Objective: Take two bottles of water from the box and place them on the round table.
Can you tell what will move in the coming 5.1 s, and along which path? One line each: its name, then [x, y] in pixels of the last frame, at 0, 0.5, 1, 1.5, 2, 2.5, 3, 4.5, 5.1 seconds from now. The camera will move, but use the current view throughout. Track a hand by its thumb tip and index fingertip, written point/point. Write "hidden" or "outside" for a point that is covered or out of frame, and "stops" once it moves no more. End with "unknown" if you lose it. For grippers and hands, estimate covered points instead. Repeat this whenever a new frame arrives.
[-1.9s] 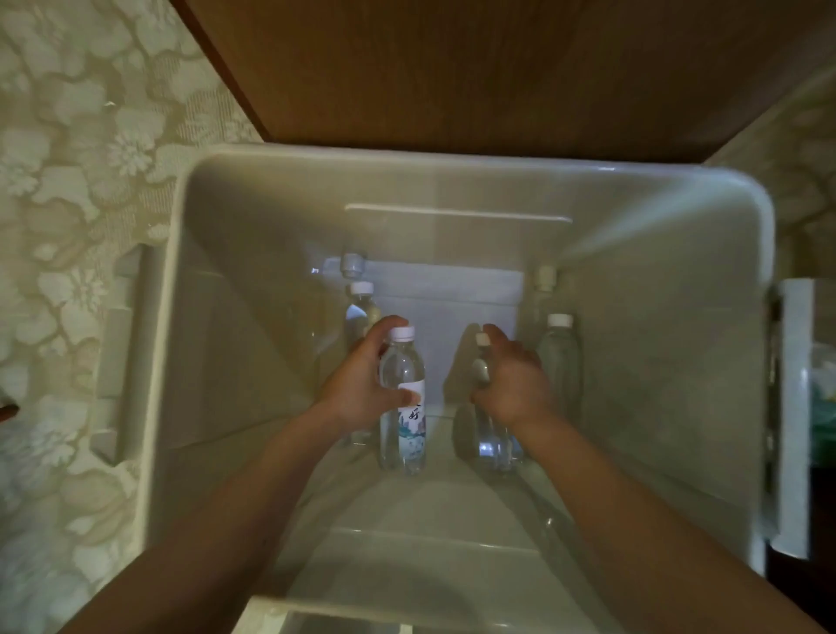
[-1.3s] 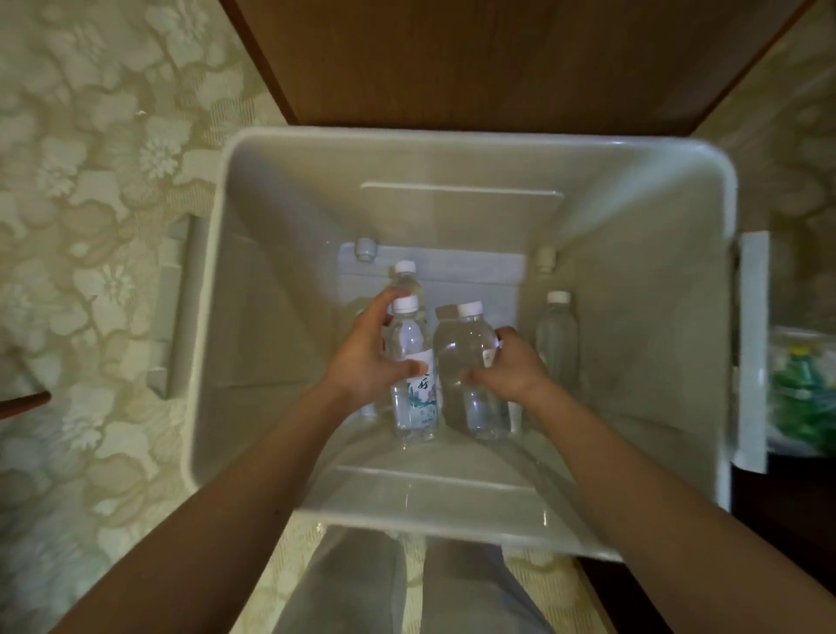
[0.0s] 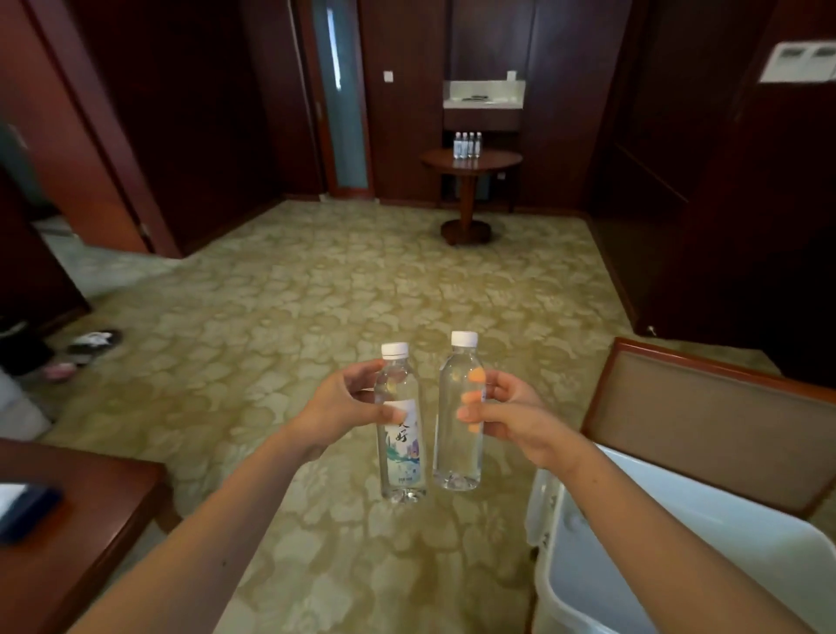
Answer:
clear water bottle with white cap: [400, 425] [288, 388] [324, 282] [386, 231] [430, 186] [461, 150] [474, 142] [483, 129] [479, 144]
clear water bottle with white cap: [460, 413] [349, 373] [361, 284] [412, 227] [451, 186] [476, 152] [487, 144] [490, 131] [486, 147]
left hand: [398, 425]/[394, 370] [286, 389]/[277, 341] [324, 278]/[316, 254] [386, 227]/[383, 212] [430, 181]/[430, 170] [462, 148]/[461, 135] [475, 140]/[474, 129] [483, 129]/[481, 123] [480, 146]/[479, 140]
right hand: [459, 423]/[466, 383] [343, 381]/[353, 342] [360, 286]/[366, 267] [410, 228]/[416, 217] [448, 185]/[455, 180] [474, 152]/[479, 145] [486, 144]/[489, 139] [489, 132]/[492, 128] [484, 150]/[488, 143]

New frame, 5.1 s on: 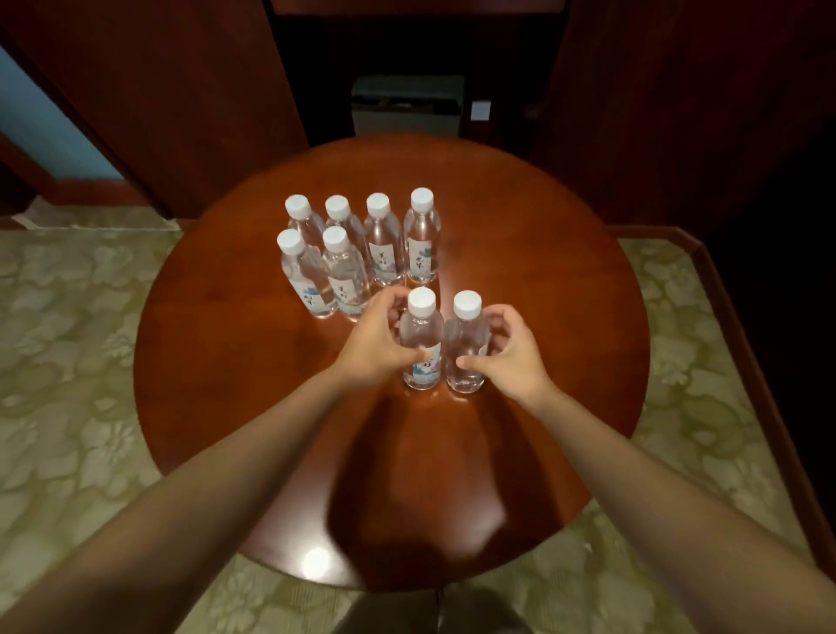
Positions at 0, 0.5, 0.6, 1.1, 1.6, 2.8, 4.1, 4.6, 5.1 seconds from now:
clear water bottle with white cap: [421, 341] [425, 346] [425, 347] [426, 351] [425, 349] [381, 273] stops
clear water bottle with white cap: [466, 344] [467, 352] [467, 350] [471, 352] [468, 351] [421, 268] stops
left hand: [432, 359]/[418, 296] [437, 359]/[425, 311] [436, 347]/[426, 306] [429, 332]/[429, 300] [426, 329]/[432, 311] [381, 249]/[375, 237] [402, 297]/[373, 231] [404, 475]/[309, 414] outside
right hand: [455, 367]/[477, 316] [461, 374]/[474, 314] [470, 362]/[469, 295] [478, 342]/[471, 321] [476, 338]/[469, 320] [424, 244]/[419, 228] [431, 316]/[431, 241] [418, 466]/[364, 366] outside

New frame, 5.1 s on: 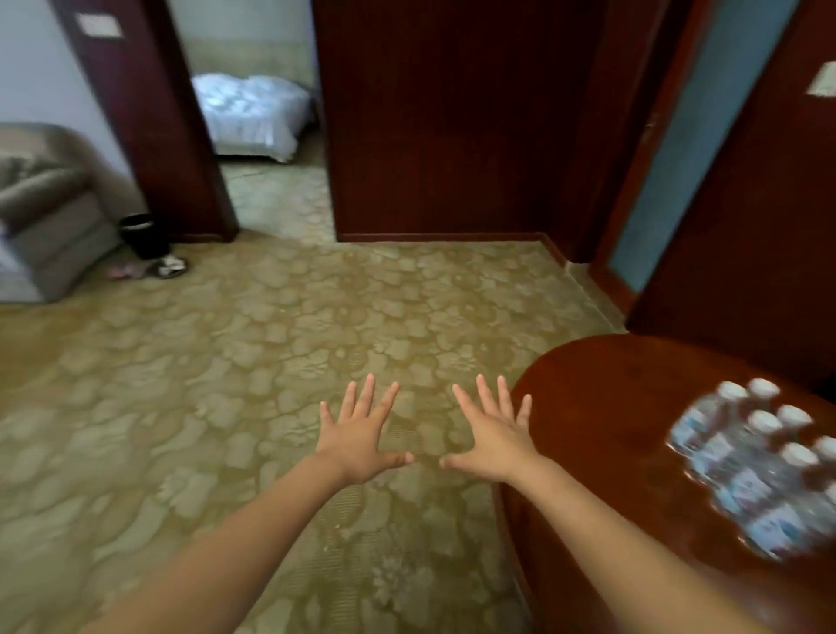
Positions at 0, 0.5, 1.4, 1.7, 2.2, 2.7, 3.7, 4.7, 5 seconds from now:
left hand: [416, 454]/[395, 380] [85, 440]/[38, 383] outside outside outside unknown
right hand: [436, 460]/[456, 379] [125, 431]/[131, 353] outside outside outside outside unknown

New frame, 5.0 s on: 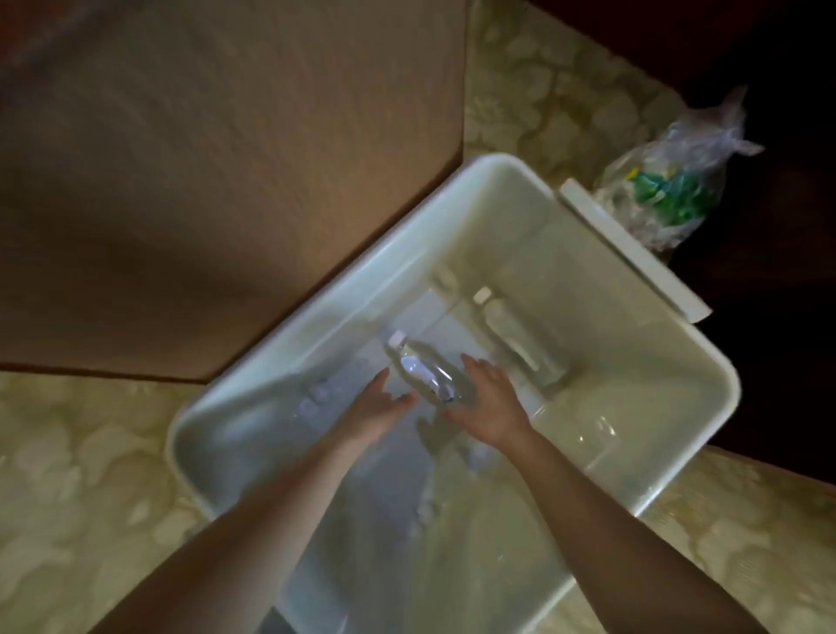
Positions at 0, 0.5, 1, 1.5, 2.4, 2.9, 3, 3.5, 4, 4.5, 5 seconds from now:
clear water bottle with white cap: [426, 370] [425, 363] [429, 387] [436, 385] [405, 391] [391, 402] [393, 407] [386, 413] [219, 628] hidden hidden
clear water bottle with white cap: [519, 336] [519, 336] [519, 336] [506, 325] [454, 387] [448, 401] [450, 406] [457, 408] [349, 570] hidden hidden
left hand: [414, 393]/[384, 368] [411, 370]/[418, 365] [419, 364]/[427, 370] [435, 361]/[433, 360] [399, 362]/[400, 370] [391, 373]/[385, 376] [394, 375]/[385, 378] [386, 382]/[383, 372] [195, 603]/[233, 501] unknown
right hand: [444, 408]/[464, 355] [431, 396]/[437, 361] [426, 405]/[425, 378] [501, 346]/[508, 317] [437, 391]/[451, 357] [438, 407]/[447, 374] [437, 410]/[447, 382] [443, 422]/[462, 380] [314, 616]/[343, 518] unknown

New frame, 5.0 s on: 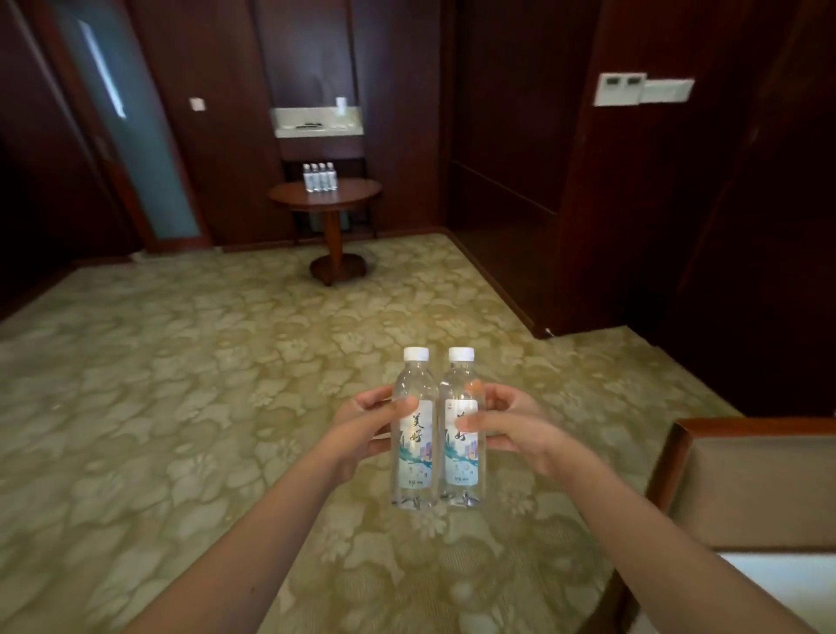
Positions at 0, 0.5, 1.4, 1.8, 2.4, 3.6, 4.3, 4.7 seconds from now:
clear water bottle with white cap: [415, 429] [385, 315] [365, 203] [376, 186] [380, 171] [362, 151] [350, 163] [348, 175]
clear water bottle with white cap: [461, 427] [417, 307] [382, 197] [389, 180] [391, 164] [370, 146] [356, 159] [353, 167]
left hand: [424, 409]/[411, 392] [386, 292]/[375, 294] [365, 190]/[360, 192] [376, 178]/[373, 176] [379, 165]/[377, 163] [363, 146]/[358, 146] [352, 162]/[346, 160] [350, 174]/[343, 174]
right hand: [457, 432]/[463, 397] [413, 312]/[415, 295] [380, 201]/[382, 195] [388, 184]/[389, 179] [389, 168]/[389, 163] [368, 151]/[368, 147] [357, 165]/[356, 161] [354, 174]/[353, 169]

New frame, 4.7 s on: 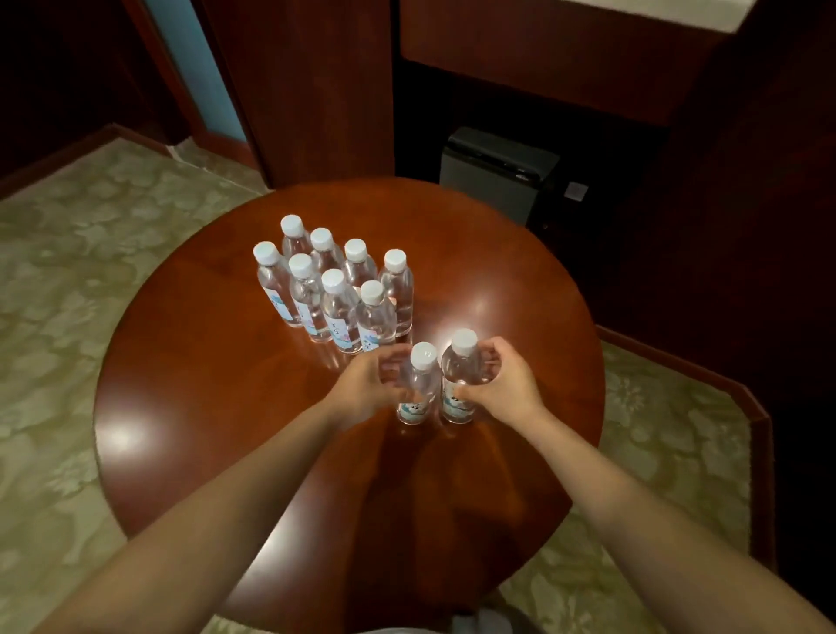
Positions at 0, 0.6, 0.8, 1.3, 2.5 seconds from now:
clear water bottle with white cap: [418, 384] [418, 388] [417, 391] [424, 392] [421, 332]
clear water bottle with white cap: [460, 378] [459, 388] [460, 391] [465, 390] [436, 305]
left hand: [419, 403]/[412, 351] [416, 403]/[418, 352] [429, 381]/[427, 343] [433, 370]/[423, 341] [417, 314]/[412, 287]
right hand: [453, 394]/[472, 357] [456, 408]/[468, 361] [470, 388]/[465, 340] [463, 378]/[454, 357] [428, 291]/[423, 276]

